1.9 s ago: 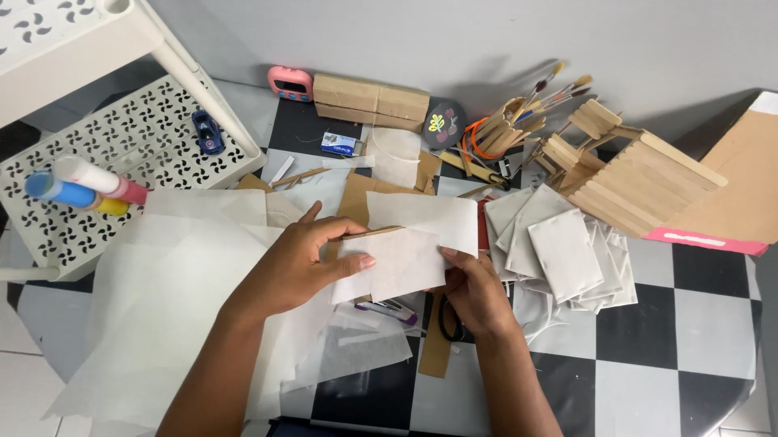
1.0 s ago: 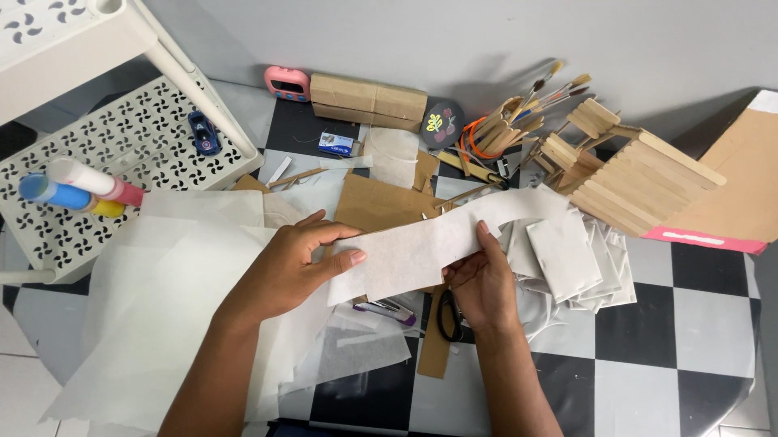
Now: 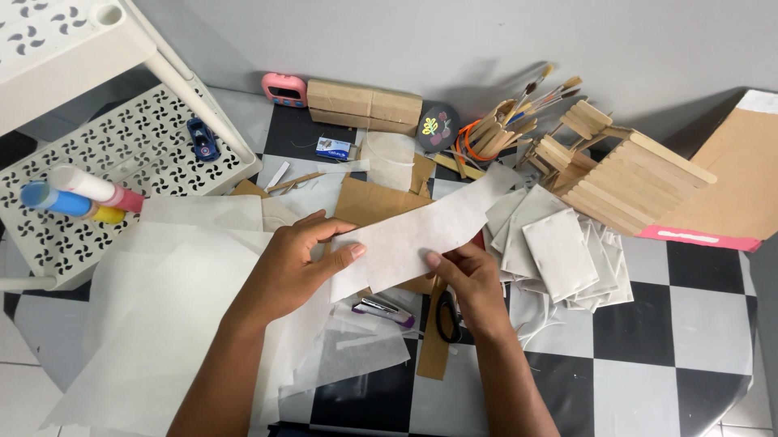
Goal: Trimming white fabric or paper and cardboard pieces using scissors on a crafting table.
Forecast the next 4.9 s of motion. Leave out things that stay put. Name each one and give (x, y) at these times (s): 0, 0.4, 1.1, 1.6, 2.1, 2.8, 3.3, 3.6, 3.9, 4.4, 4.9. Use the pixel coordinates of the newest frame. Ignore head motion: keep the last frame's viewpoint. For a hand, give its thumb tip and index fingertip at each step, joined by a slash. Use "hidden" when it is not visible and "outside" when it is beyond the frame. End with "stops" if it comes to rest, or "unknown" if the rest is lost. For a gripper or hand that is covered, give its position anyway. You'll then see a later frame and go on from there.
white fabric sheet with a long strip: (395, 249) (390, 240) (313, 299) (319, 317) (327, 334) (323, 362) (328, 348) (318, 354) (324, 352) (328, 359) (325, 367)
small brown cardboard rectangle: (407, 277) (416, 274) (456, 237) (484, 236) (422, 237) (346, 274) (351, 268) (337, 273) (353, 273) (349, 282) (349, 291)
left hand: (356, 250)/(363, 237) (360, 259)/(356, 211) (273, 265)/(250, 224) (274, 269)/(278, 294) (277, 279)/(283, 303) (278, 293)/(295, 254) (298, 280)/(314, 263) (288, 269)/(318, 250) (284, 272)/(315, 252) (310, 294)/(324, 272) (318, 300)/(332, 288)
right hand: (426, 259)/(428, 255) (456, 237)/(459, 246) (501, 223)/(487, 220) (517, 242)/(522, 237) (456, 244)/(457, 234) (373, 287)/(392, 260) (375, 283)/(385, 257) (364, 289)/(365, 297) (394, 291)/(410, 271) (385, 289)/(393, 260) (375, 291)/(388, 265)

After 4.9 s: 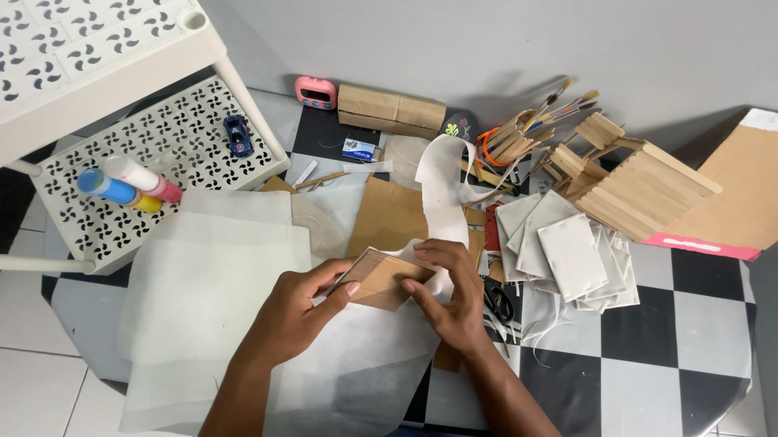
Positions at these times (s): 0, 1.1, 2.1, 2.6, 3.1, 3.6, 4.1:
left hand: (353, 285)/(363, 276) (359, 291)/(374, 273) (356, 294)/(366, 284) (358, 294)/(368, 284) (357, 301)/(364, 287) (355, 299)/(361, 282) (350, 297)/(357, 283)
right hand: (406, 279)/(419, 256) (415, 286)/(422, 281) (408, 290)/(421, 283) (412, 287)/(418, 284) (415, 284)/(420, 278) (416, 282)/(420, 272) (417, 288)/(425, 265)

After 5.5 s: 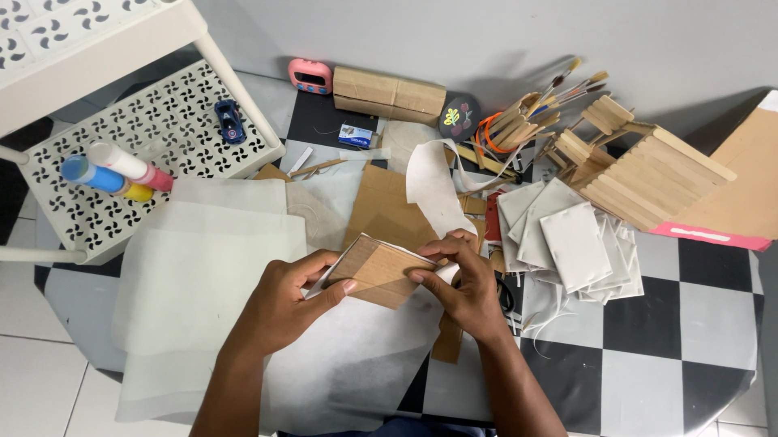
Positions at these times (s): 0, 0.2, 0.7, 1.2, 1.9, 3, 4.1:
white fabric sheet with a long strip: (350, 346) (354, 342) (390, 229) (358, 256) (358, 255) (364, 234) (352, 257)
small brown cardboard rectangle: (378, 271) (380, 269) (402, 268) (395, 283) (398, 282) (401, 258) (398, 282)
left hand: (343, 288)/(349, 277) (346, 286)/(354, 276) (366, 331)/(390, 315) (372, 376)/(389, 361) (377, 308)/(364, 277) (381, 277)/(358, 250) (371, 308)/(351, 283)
right hand: (412, 276)/(424, 254) (416, 274)/(428, 252) (468, 243)/(500, 219) (412, 293)/(400, 275) (415, 298)/(403, 289) (418, 273)/(409, 263) (419, 305)/(424, 295)

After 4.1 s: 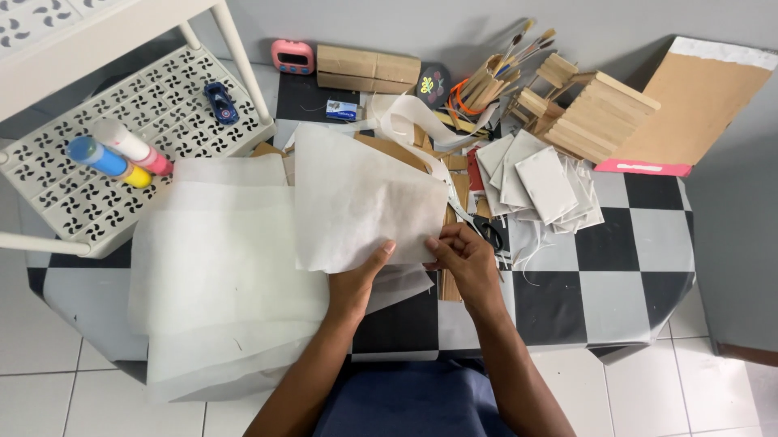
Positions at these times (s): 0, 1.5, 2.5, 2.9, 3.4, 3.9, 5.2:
white fabric sheet with a long strip: (365, 204) (365, 175) (380, 179) (377, 179) (377, 179) (377, 178) (371, 199)
small brown cardboard rectangle: (408, 221) (394, 185) (419, 188) (416, 186) (417, 185) (423, 185) (387, 236)
left hand: (392, 240)/(369, 225) (383, 209)/(345, 187) (409, 225)/(396, 225) (405, 221)/(391, 218) (407, 220)/(395, 226) (439, 227)/(433, 229) (360, 257)/(352, 280)
right hand: (428, 242)/(430, 236) (412, 239)/(429, 243) (440, 236)/(420, 253) (435, 237)/(421, 248) (431, 236)/(418, 246) (432, 230)/(426, 243) (420, 223)/(438, 205)

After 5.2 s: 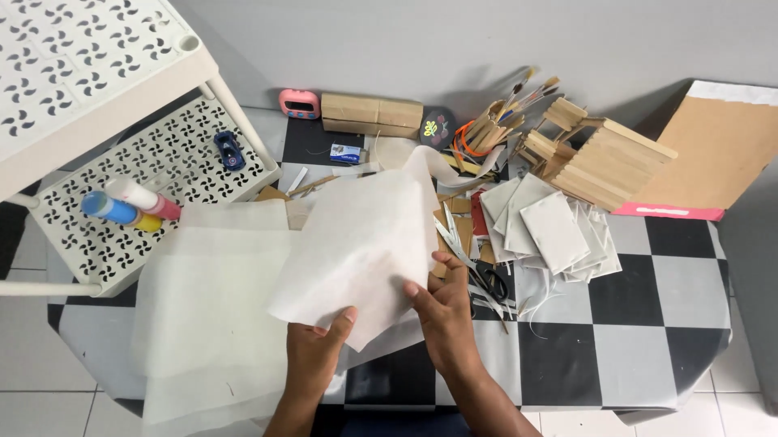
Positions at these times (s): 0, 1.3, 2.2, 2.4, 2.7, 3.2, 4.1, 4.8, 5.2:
white fabric sheet with a long strip: (365, 252) (356, 240) (341, 223) (357, 210) (517, 157) (392, 193) (395, 195) (395, 191) (390, 191)
small brown cardboard rectangle: (379, 291) (369, 268) (344, 245) (356, 226) (449, 146) (374, 229) (380, 237) (378, 234) (369, 230)
black-handled scissors: (479, 273) (479, 273) (479, 273) (479, 273) (479, 273) (479, 273) (479, 273) (533, 317) (534, 368)
left hand: (352, 312)/(343, 334) (370, 330)/(348, 265) (359, 246)/(329, 220) (377, 234)/(350, 211) (475, 176)/(449, 130) (387, 237)/(371, 222) (396, 246)/(377, 233) (393, 244)/(379, 236) (393, 241)/(365, 222)
right hand: (411, 283)/(434, 260) (424, 242)/(441, 226) (420, 275)/(423, 254) (441, 280)/(447, 249) (502, 283)/(577, 253) (442, 307)/(462, 267) (469, 307)/(501, 257) (545, 366)/(539, 295) (545, 423)/(512, 380)

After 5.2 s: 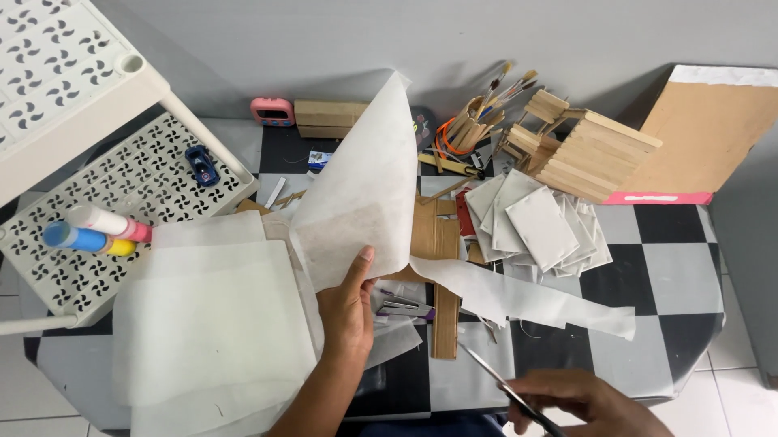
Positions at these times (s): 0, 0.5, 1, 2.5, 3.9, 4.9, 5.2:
white fabric sheet with a long strip: (362, 200) (360, 204) (366, 209) (374, 206) (381, 211) (383, 220) (384, 223)
small brown cardboard rectangle: (344, 243) (340, 250) (343, 252) (349, 254) (359, 263) (367, 272) (370, 276)
black-handled scissors: (508, 391) (422, 329) (407, 315) (424, 305) (406, 293) (400, 288) (399, 288)
left hand: (367, 253)/(341, 234) (364, 260)/(361, 273) (368, 261)/(360, 256) (371, 263)/(352, 244) (382, 274)/(367, 269) (387, 283)/(377, 284) (391, 288)/(375, 269)
right hand: (533, 431)/(499, 387) (454, 371)/(418, 340) (435, 350)/(406, 329) (434, 350)/(409, 324) (424, 338)/(413, 318) (432, 337)/(419, 318) (432, 336)/(422, 314)

